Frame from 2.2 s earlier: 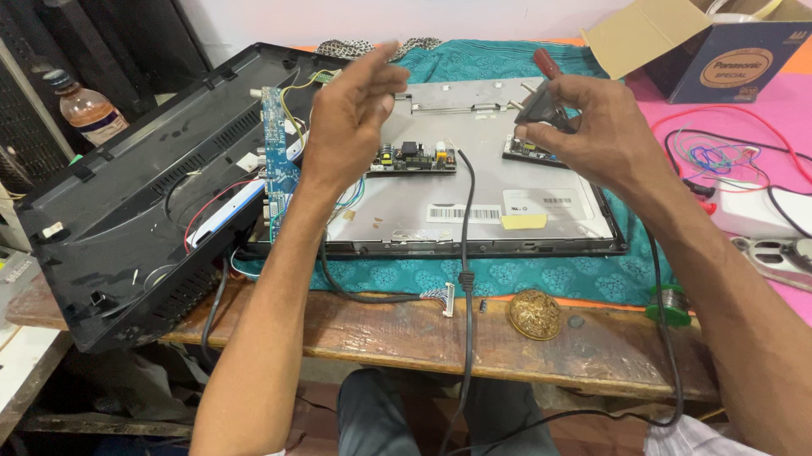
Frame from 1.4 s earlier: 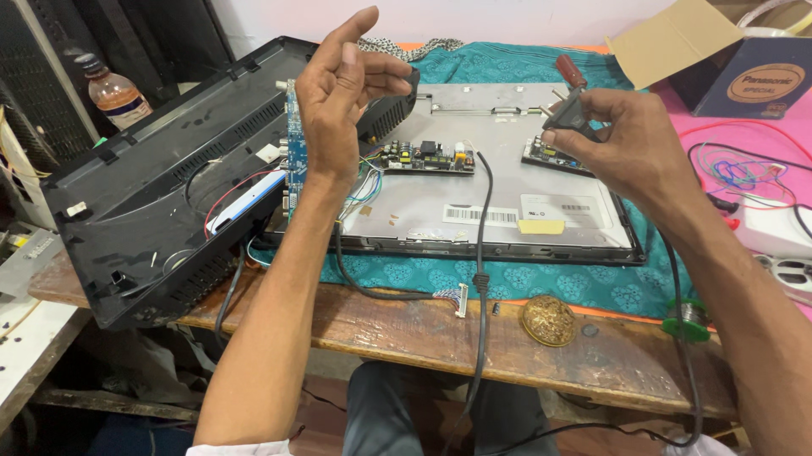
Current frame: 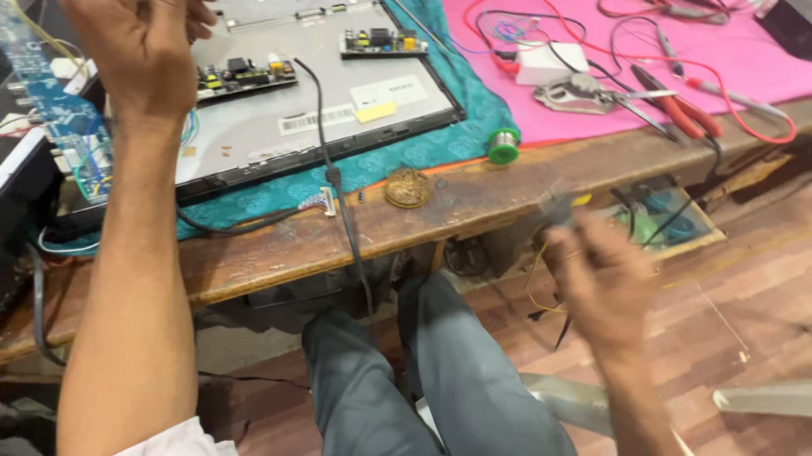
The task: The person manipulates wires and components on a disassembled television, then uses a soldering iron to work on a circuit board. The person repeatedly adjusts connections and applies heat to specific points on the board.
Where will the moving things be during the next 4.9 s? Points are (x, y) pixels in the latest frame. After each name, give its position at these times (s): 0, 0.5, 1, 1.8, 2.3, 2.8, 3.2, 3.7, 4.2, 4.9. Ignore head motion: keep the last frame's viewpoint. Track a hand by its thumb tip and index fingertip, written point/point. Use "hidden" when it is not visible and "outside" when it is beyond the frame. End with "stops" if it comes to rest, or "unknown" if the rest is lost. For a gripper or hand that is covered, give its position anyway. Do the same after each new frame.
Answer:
black two-pin power plug with cord: (558, 213) (548, 223) (544, 222) hidden hidden hidden hidden hidden (540, 234) hidden
left hand: outside outside/(185, 8) outside/(165, 11) outside outside outside (234, 15)/outside (250, 24)/outside (251, 6)/outside outside
right hand: (551, 220)/(557, 209) (536, 233)/(544, 246) (544, 229)/(547, 239) (534, 239)/(527, 226) (537, 247)/(532, 233) (531, 241)/(528, 231) (530, 241)/(534, 241) (499, 141)/(504, 134) (568, 199)/(578, 182) (545, 235)/(548, 188)

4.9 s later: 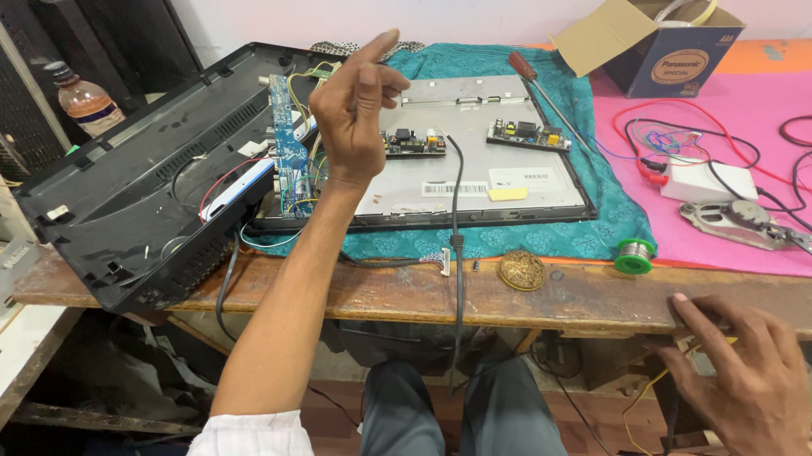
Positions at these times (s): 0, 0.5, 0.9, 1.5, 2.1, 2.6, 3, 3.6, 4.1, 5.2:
black two-pin power plug with cord: hidden hidden hidden hidden (663, 345) (657, 345) (720, 372) hidden hidden hidden
black power supply circuit board with wires: (406, 143) (406, 143) (406, 143) (406, 143) (406, 143) (406, 143) (406, 143) (406, 143) (384, 137) (373, 138)
left hand: (368, 69)/(393, 38) (343, 61)/(373, 29) (344, 59)/(372, 28) (361, 53)/(375, 21) (377, 65)/(363, 16) (381, 68)/(367, 17) (381, 79)/(373, 31) (362, 135)/(382, 108) (359, 143)/(372, 122) (347, 149)/(369, 85)
right hand: (668, 349)/(682, 300) (673, 339)/(676, 291) (674, 345)/(678, 295) (680, 336)/(679, 294) (674, 368)/(691, 371) (660, 358)/(666, 362) (698, 379)/(711, 378) (512, 243)/(508, 221) (393, 143)/(382, 131) (385, 148)/(392, 148)

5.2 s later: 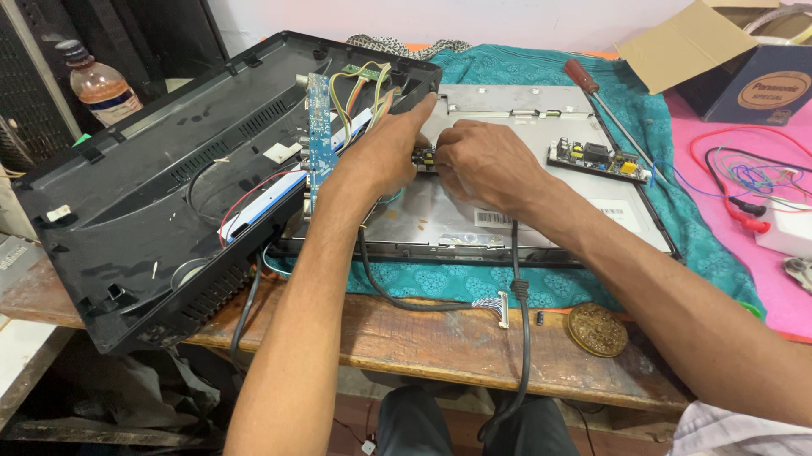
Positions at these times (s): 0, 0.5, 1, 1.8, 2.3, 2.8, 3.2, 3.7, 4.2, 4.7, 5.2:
black power supply circuit board with wires: (429, 157) (427, 159) (427, 157) (431, 152) (430, 154) (448, 159) (450, 162) (458, 154) (458, 158) (459, 160) (453, 167)
left hand: (398, 168)/(430, 94) (398, 166)/(426, 95) (402, 166)/(421, 98) (408, 150)/(419, 121) (412, 147)/(419, 121) (410, 145)/(430, 102) (410, 168)/(436, 117) (416, 160)/(448, 108) (418, 158)/(449, 99) (414, 158)/(449, 99) (416, 170)/(442, 83)
right hand: (446, 172)/(452, 172) (444, 172)/(453, 171) (443, 174)/(448, 168) (445, 176)/(450, 173) (446, 177)/(449, 175) (452, 151)/(450, 145) (449, 155)/(450, 147) (486, 131)/(487, 131) (490, 139)/(493, 138) (480, 147)/(481, 141) (455, 169)/(450, 162)

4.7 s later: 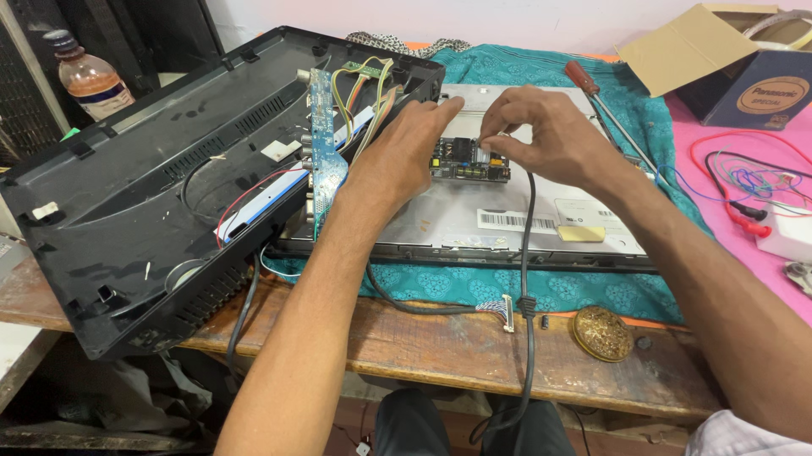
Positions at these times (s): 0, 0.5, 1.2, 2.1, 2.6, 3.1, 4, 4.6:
black power supply circuit board with wires: (463, 161) (455, 169) stops
left hand: (418, 158)/(455, 99) (419, 170)/(448, 83) (418, 167)/(442, 66) (416, 174)/(442, 69) (418, 174)/(444, 72) stops
right hand: (486, 148)/(487, 143) (460, 171)/(454, 163) stops

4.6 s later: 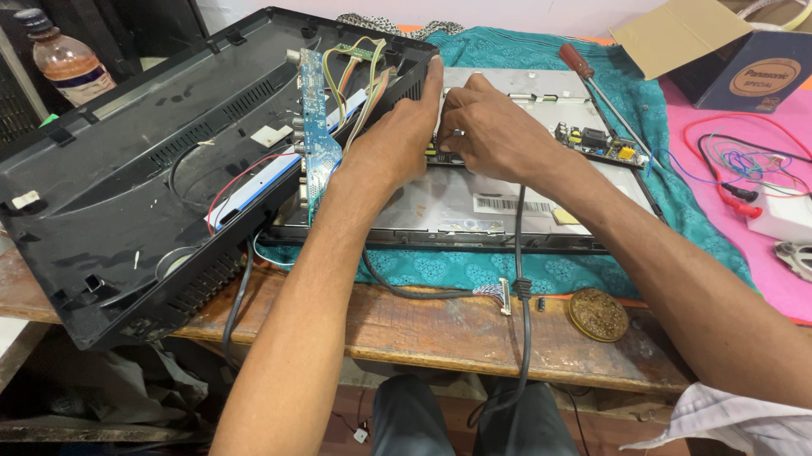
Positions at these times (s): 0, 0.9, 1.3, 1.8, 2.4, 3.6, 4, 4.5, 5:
black power supply circuit board with wires: (445, 152) (446, 154) (446, 154) (446, 155) (449, 151) (448, 155) (450, 155) (464, 151) (468, 145)
left hand: (408, 155)/(432, 56) (407, 156)/(432, 58) (408, 156)/(430, 59) (409, 156)/(431, 59) (406, 158)/(432, 55) (408, 163)/(431, 55) (410, 161)/(432, 56) (410, 160)/(434, 64) (417, 157)/(440, 97)
right hand: (454, 152)/(446, 147) (453, 151)/(447, 145) (452, 153)/(445, 145) (452, 153)/(446, 146) (451, 152)/(447, 145) (450, 157)/(447, 155) (449, 153)/(448, 147) (467, 103)/(471, 98) (482, 168)/(473, 121)

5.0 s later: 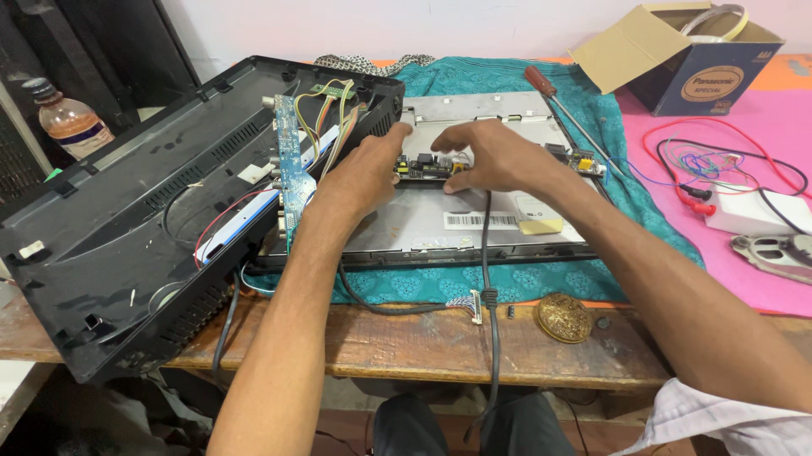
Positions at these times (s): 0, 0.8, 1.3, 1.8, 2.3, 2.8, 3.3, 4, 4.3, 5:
black two-pin power plug with cord: hidden hidden hidden hidden hidden outside outside (707, 390) (729, 392) (714, 402)
black power supply circuit board with wires: (433, 168) (432, 167) (444, 184) stops
left hand: (389, 182)/(405, 128) (379, 172)/(406, 155) (357, 110)/(382, 67) unknown
right hand: (449, 188)/(438, 145) (455, 174)/(438, 146) (785, 433)/(758, 405) outside outside outside outside/(675, 451) (710, 391)/(699, 392) (729, 385)/(718, 389) (680, 386)/(682, 399)

